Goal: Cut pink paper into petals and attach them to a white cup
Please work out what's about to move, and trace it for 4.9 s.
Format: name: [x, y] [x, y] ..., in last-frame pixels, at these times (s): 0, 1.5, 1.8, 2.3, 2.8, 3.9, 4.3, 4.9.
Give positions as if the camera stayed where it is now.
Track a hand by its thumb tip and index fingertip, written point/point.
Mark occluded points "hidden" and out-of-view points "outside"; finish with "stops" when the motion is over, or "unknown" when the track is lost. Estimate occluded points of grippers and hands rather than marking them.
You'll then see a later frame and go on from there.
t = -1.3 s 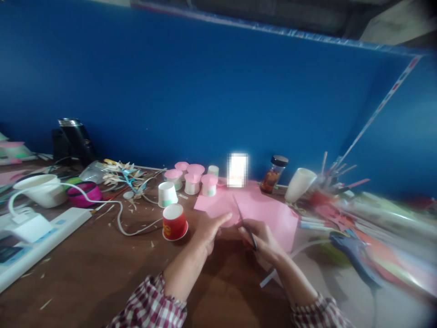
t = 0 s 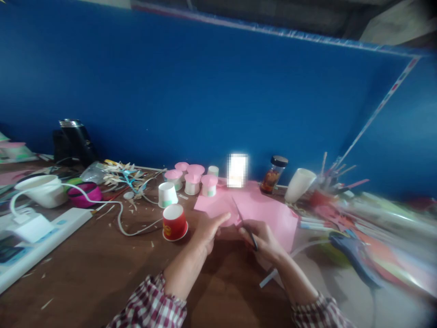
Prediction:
scissors: [244, 223] [253, 216] [261, 211] [261, 212] [264, 210] [266, 210] [268, 208] [252, 216]
small piece of pink paper: [224, 210] [227, 212] [238, 221] [241, 217] [244, 214] [246, 219] [247, 220] [232, 210]
left hand: [232, 211]/[223, 213] [231, 213]/[222, 215] [240, 226]/[235, 226] [241, 214]/[238, 213] [247, 216]/[242, 217] [246, 218]/[241, 220] [249, 221]/[245, 224] [234, 210]/[228, 210]
right hand: [238, 229]/[237, 233] [244, 218]/[243, 212] [251, 214]/[250, 206] [251, 214]/[252, 206] [254, 212]/[258, 203] [255, 212]/[260, 203] [257, 210]/[262, 202] [246, 215]/[244, 212]

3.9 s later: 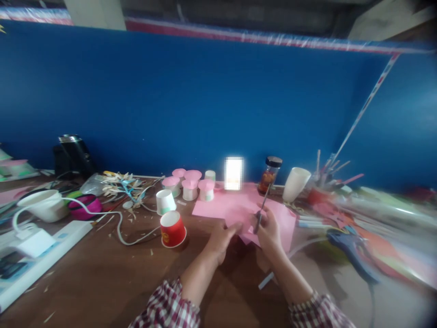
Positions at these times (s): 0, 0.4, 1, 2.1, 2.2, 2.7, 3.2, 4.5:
scissors: [262, 211] [263, 209] [248, 218] [239, 223] stops
small piece of pink paper: [242, 221] [243, 222] [229, 214] [222, 208] stops
left hand: [242, 221]/[239, 223] [245, 223]/[242, 227] [230, 213]/[226, 214] [229, 210]/[225, 212] [229, 211]/[225, 212] [230, 212]/[228, 212] stops
right hand: [251, 214]/[256, 204] [252, 212]/[258, 203] [241, 218]/[241, 215] [234, 228]/[230, 225] stops

